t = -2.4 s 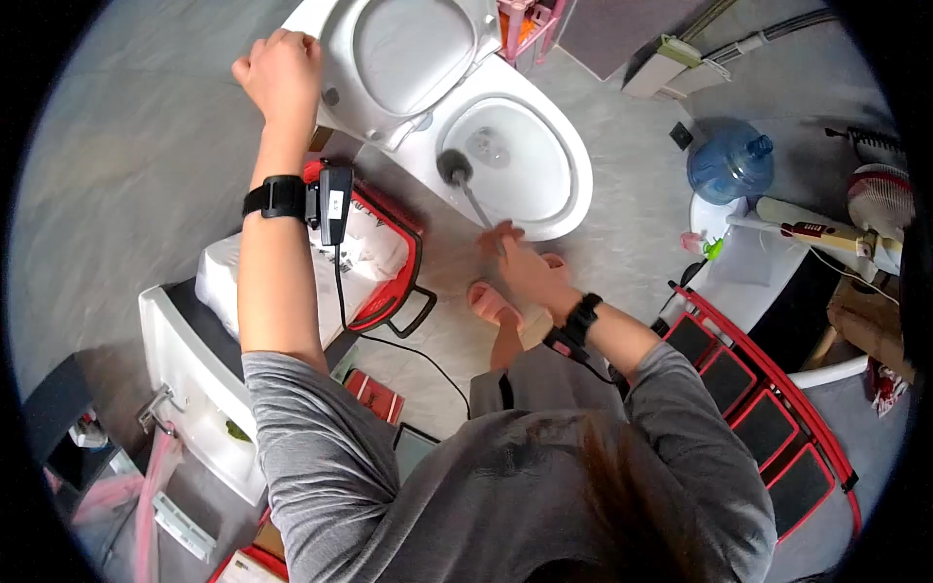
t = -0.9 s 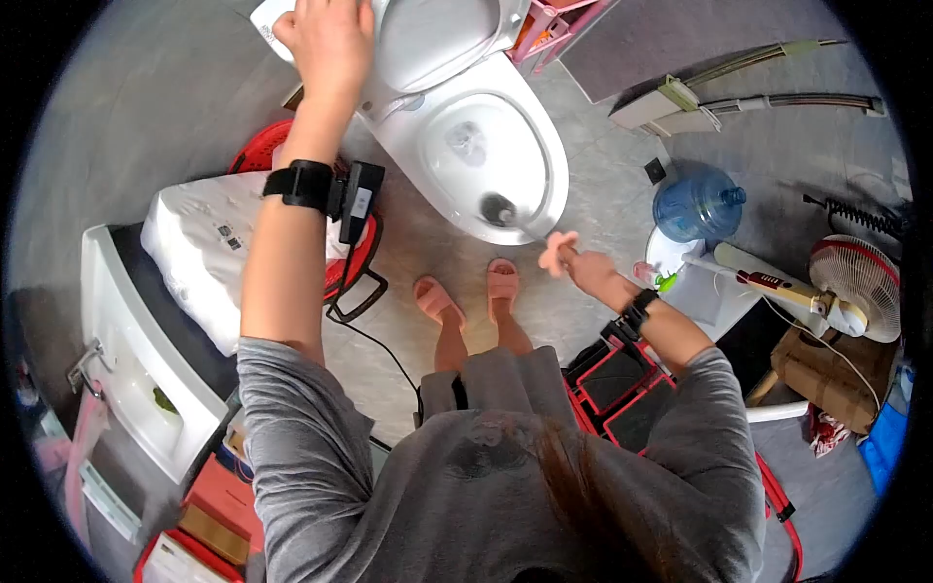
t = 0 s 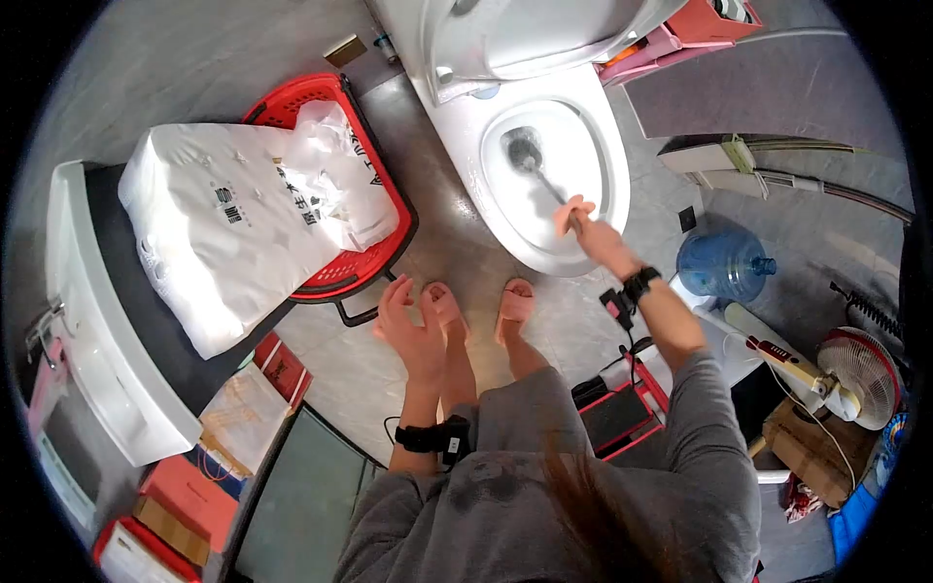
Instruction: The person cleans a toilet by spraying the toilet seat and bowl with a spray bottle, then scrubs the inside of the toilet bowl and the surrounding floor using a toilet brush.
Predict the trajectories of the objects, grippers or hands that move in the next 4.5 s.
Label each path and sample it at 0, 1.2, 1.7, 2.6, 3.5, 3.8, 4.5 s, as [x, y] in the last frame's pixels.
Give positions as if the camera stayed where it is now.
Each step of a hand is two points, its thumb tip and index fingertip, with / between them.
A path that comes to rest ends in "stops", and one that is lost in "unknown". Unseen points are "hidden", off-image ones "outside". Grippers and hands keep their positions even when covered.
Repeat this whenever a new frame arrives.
toilet brush with pink guard: [553, 191] [527, 158] [536, 207] [553, 263] [501, 276] [542, 320] [499, 263]
left hand: [429, 293]/[410, 279] [428, 289]/[413, 276] [438, 298]/[424, 280] [415, 339]/[403, 322] [399, 400]/[387, 390] [394, 393]/[381, 383] [390, 385]/[380, 373]
right hand: [574, 226]/[572, 218] [541, 165]/[541, 175] [573, 264]/[570, 235] [579, 332]/[585, 309] [539, 337]/[541, 319] [572, 373]/[574, 356] [519, 291]/[527, 284]

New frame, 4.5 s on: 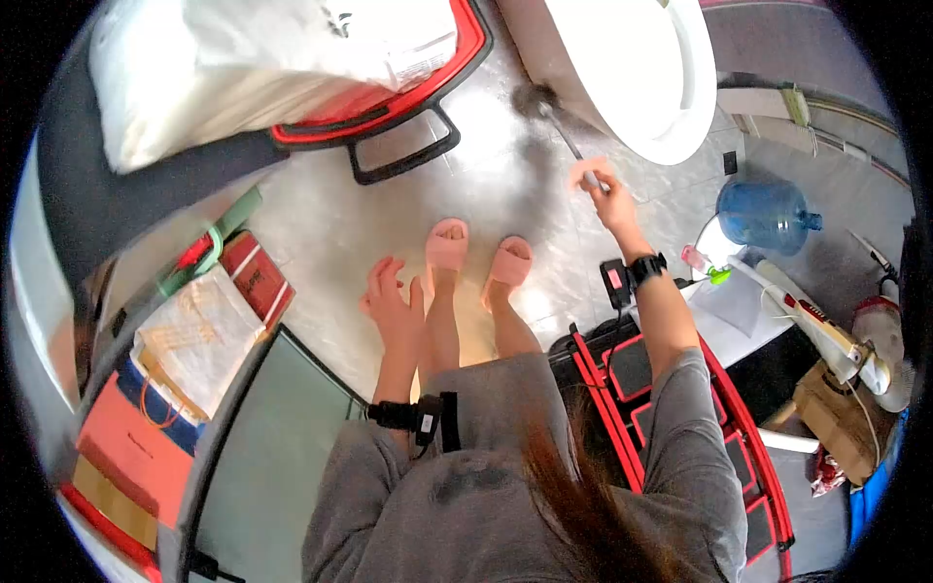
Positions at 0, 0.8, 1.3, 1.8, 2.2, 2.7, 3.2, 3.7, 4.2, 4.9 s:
toilet brush with pink guard: [566, 141] [574, 172] [586, 193] [646, 144] [635, 171] [691, 165] [712, 179] [710, 136] [710, 94] [689, 86]
left hand: [417, 278]/[404, 259] [455, 236]/[448, 214] [484, 225]/[489, 203] [579, 210]/[589, 193] [616, 222]/[627, 206] [634, 220]/[645, 202] [670, 215]/[678, 196] [704, 176]/[709, 159] [713, 165]/[715, 147] [706, 157]/[708, 140]
right hand: [589, 178]/[595, 173] [581, 216]/[588, 200] [585, 231]/[594, 219] [631, 167]/[634, 160] [622, 204]/[628, 194] [664, 218]/[677, 208] [702, 219]/[706, 204] [706, 195]/[709, 180] [712, 141]/[714, 128] [693, 118]/[688, 110]

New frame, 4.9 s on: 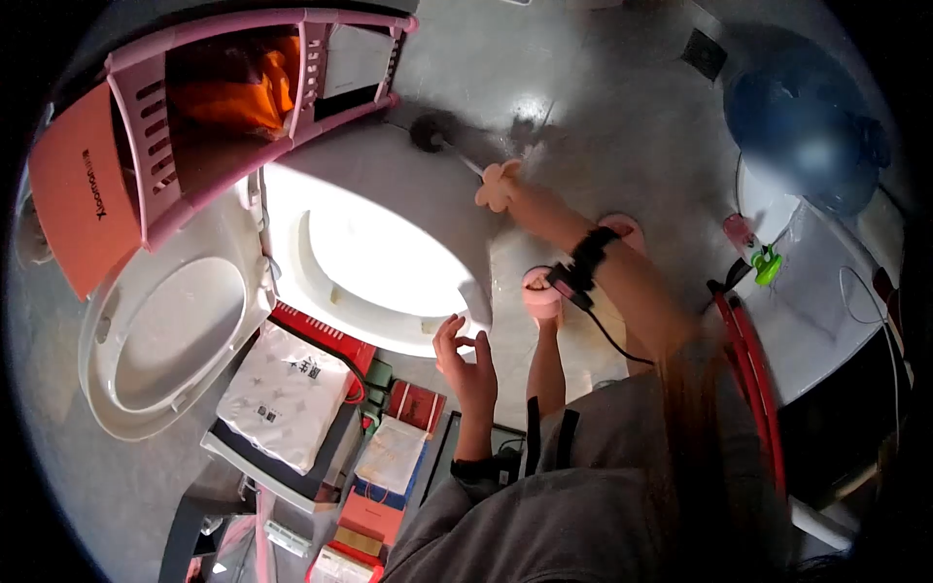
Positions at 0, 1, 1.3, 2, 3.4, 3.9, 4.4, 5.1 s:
toilet brush with pink guard: [465, 162] [521, 234] [474, 231] [536, 302] [500, 351] [480, 376] [475, 331] [472, 413]
left hand: [482, 332]/[464, 319] [462, 335]/[444, 320] [470, 336]/[452, 320] [466, 356]/[455, 344] [452, 395]/[445, 388] [433, 395]/[428, 390] [423, 384]/[418, 379] [427, 401]/[420, 398]
right hand: [505, 199]/[499, 183] [579, 300]/[577, 268] [551, 305]/[544, 272] [557, 367]/[561, 344] [489, 391]/[504, 378] [463, 411]/[482, 400] [463, 357]/[477, 346] [472, 440]/[481, 431]

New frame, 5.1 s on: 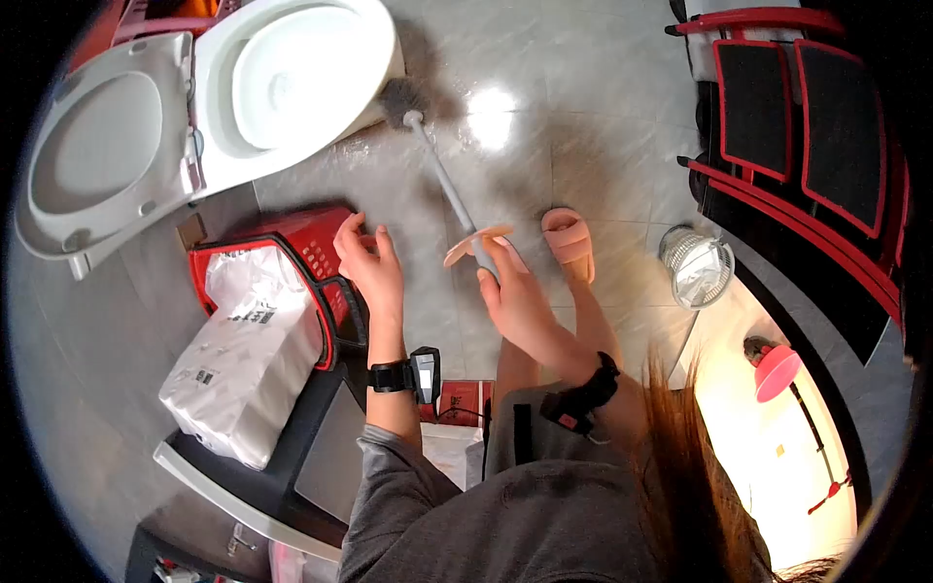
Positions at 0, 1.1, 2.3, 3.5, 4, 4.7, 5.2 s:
toilet brush with pink guard: [445, 182] [394, 199] [288, 177] [262, 202] [274, 168] [267, 111] [246, 117]
red plastic shopping basket: [284, 270] [283, 285] [349, 272] [367, 322] stops
large white tissue pack: [243, 361] [243, 361] [294, 353] [277, 397] [291, 393] [292, 380] [292, 380]
left hand: [380, 226]/[362, 214] [342, 323]/[323, 328] [369, 371]/[355, 363] [271, 424]/[260, 440] [274, 425]/[263, 436] [258, 223]/[246, 240] [252, 186]/[247, 206]
right hand: [483, 269]/[488, 234] [446, 225]/[443, 202] [303, 179]/[301, 164] [267, 194]/[270, 184] [280, 162]/[284, 153] [273, 97]/[280, 92] [246, 102]/[256, 95]

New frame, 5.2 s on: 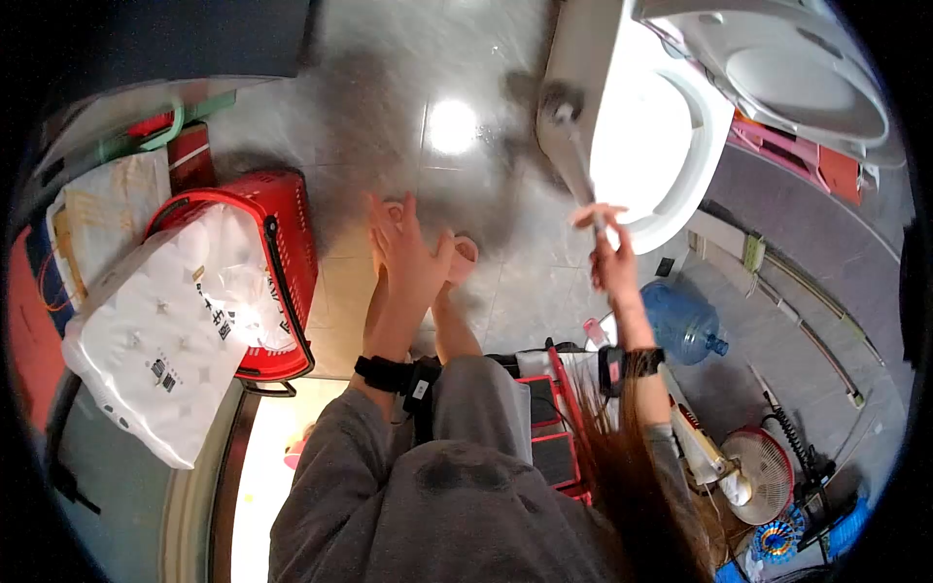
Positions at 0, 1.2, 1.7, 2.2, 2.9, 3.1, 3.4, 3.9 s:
toilet brush with pink guard: [580, 163] outside [532, 104] [529, 57] [524, 95] [537, 202] [545, 213] [564, 241]
left hand: [443, 227]/[404, 189] [431, 174]/[388, 143] [409, 188]/[369, 157] [401, 187]/[367, 156] [421, 193]/[397, 154] [424, 192]/[408, 147] [433, 222]/[426, 175] [491, 259]/[494, 217]
right hand: [594, 241]/[594, 232] [571, 7]/outside [527, 128]/[527, 127] [538, 72]/[528, 71] [524, 126]/[526, 116] [529, 237]/[532, 224] [542, 256]/[550, 247] [562, 258]/[565, 250]

